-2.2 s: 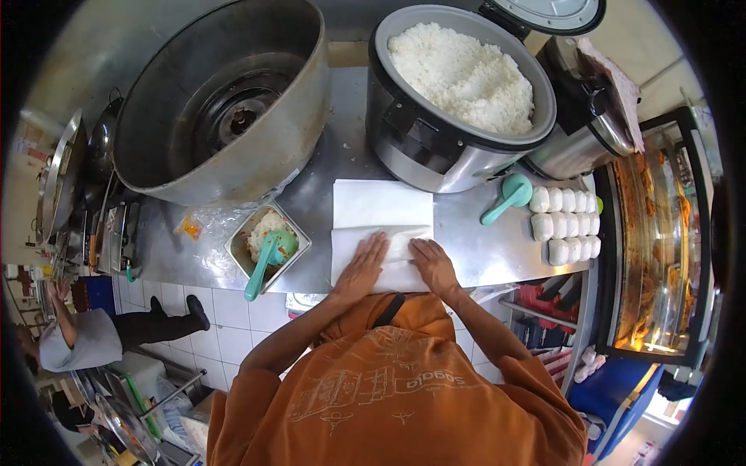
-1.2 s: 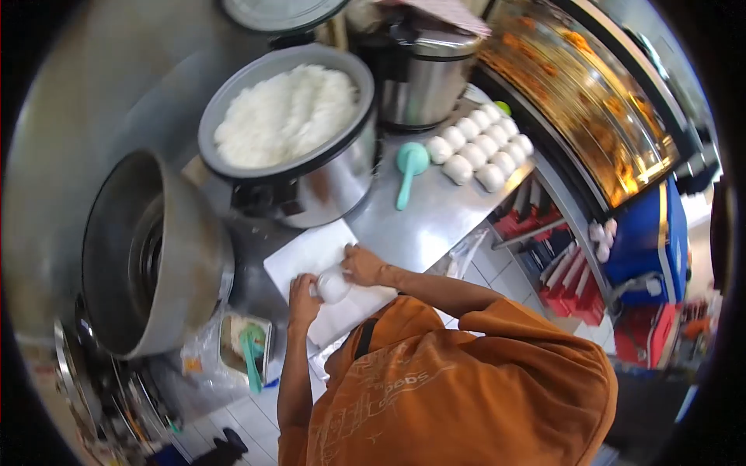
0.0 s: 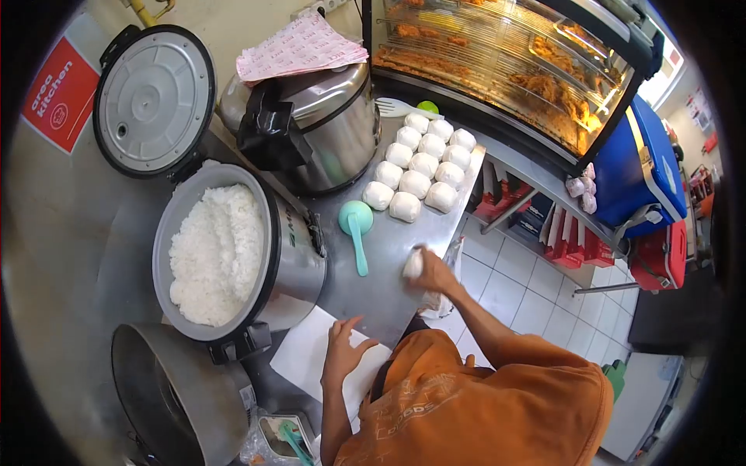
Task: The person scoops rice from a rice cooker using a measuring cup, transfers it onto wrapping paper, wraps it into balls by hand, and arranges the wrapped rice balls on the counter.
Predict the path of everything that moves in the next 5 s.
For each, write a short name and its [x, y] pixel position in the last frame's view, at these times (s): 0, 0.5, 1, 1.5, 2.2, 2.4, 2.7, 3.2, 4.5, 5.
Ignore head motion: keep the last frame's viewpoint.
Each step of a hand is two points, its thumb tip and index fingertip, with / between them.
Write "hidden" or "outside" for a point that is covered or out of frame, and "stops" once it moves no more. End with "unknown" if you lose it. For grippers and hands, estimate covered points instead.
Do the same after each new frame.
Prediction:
teal rice scoop: [356, 226] [356, 226] [371, 232] [206, 185] [208, 258] [205, 284] [216, 306] [212, 303] [317, 376] [314, 379]
paper-wrapped rice ball: [414, 264] [433, 217] stops
left hand: [374, 345]/[358, 318] [352, 364]/[342, 352] [345, 370]/[335, 360] [268, 353]/[256, 364] [265, 344]/[252, 357] [267, 344]/[254, 356] [262, 345]/[253, 359] [258, 348]/[250, 361] [349, 392]/[308, 386] [353, 390]/[310, 385]
right hand: [408, 281]/[415, 251] [407, 228]/[416, 207] [387, 247]/[379, 236] [214, 173]/[210, 163] [206, 249]/[211, 244] [203, 273]/[206, 267] [224, 297]/[226, 286] [208, 289]/[220, 276] [329, 379]/[311, 366] [324, 379]/[307, 365]

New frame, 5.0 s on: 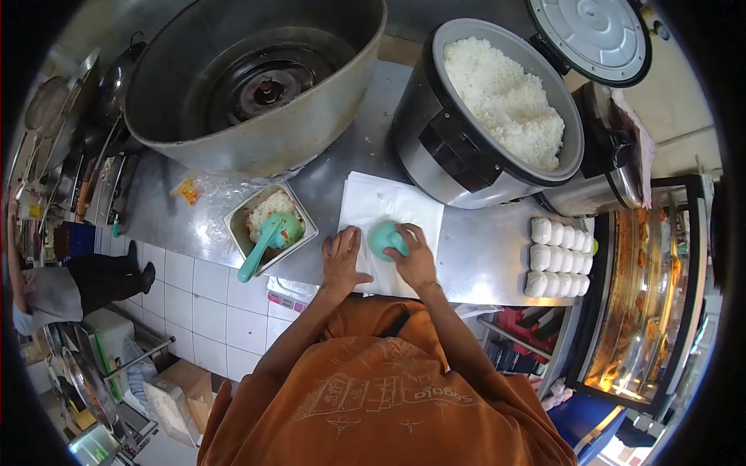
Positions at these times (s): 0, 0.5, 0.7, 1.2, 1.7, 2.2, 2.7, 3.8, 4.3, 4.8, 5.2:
teal rice scoop: [388, 240] [402, 238] [451, 240] [529, 243] [523, 238] [496, 256] [386, 216] [389, 222] [390, 234] [412, 232] [510, 248]
left hand: [370, 281]/[357, 232] [368, 283]/[361, 240] [366, 275]/[363, 259] [364, 277]/[363, 266] [349, 265]/[345, 262] [352, 260]/[353, 253] [351, 272]/[359, 249] [349, 270]/[356, 249] [349, 270]/[355, 249] [351, 269]/[357, 250] [360, 280]/[363, 266]
right hand: [390, 250]/[400, 226] [394, 251]/[418, 228] [444, 250]/[468, 239] [497, 261]/[510, 252] [491, 229]/[506, 227] [484, 290]/[491, 284] [411, 235]/[408, 208] [414, 222]/[403, 205] [409, 254]/[415, 233] [432, 266]/[443, 243] [497, 268]/[518, 263]

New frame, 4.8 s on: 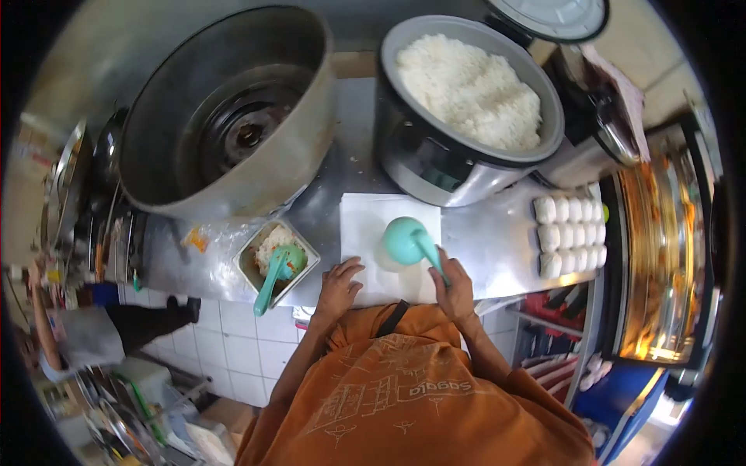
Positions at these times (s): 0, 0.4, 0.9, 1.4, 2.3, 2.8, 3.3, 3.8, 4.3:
teal rice scoop: [409, 241] [515, 235] [517, 222] stops
left hand: [359, 287]/[361, 268] [369, 296]/[369, 282] [366, 275]/[365, 275] [356, 278]/[355, 270] [342, 262]/[340, 252] [394, 297]/[403, 286] [388, 291]/[399, 278] [390, 285]/[399, 272] [397, 267]/[404, 252]
right hand: [433, 271]/[439, 246] [505, 258]/[525, 249] [423, 293]/[426, 276] [433, 273]/[433, 261] [431, 263]/[435, 263] [433, 258]/[430, 260] [433, 276]/[439, 260] [425, 242]/[440, 219] [404, 236]/[402, 215]

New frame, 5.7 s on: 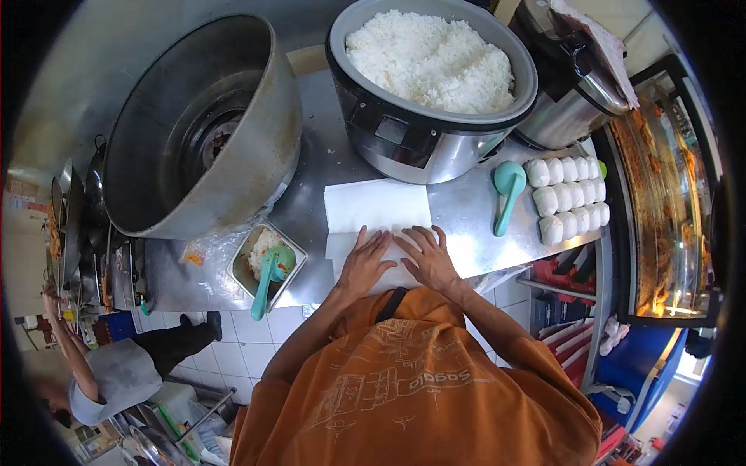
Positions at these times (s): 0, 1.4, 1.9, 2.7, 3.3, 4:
teal rice scoop: [509, 188] [509, 188] [509, 188] [509, 188] [509, 188] [535, 237]
rice ball with white wrapping paper: [393, 253] [387, 250] [386, 253] [434, 285] [488, 250] [498, 200]
left hand: [394, 264]/[390, 233] [369, 269]/[367, 263] [369, 260]/[374, 231] [417, 293]/[428, 262] [476, 247]/[476, 229] [503, 187]/[486, 183]
right hand: [407, 260]/[399, 239] [413, 256]/[410, 247] [405, 246]/[414, 250] [438, 283]/[441, 263] [489, 243]/[488, 237] [533, 266]/[548, 252]

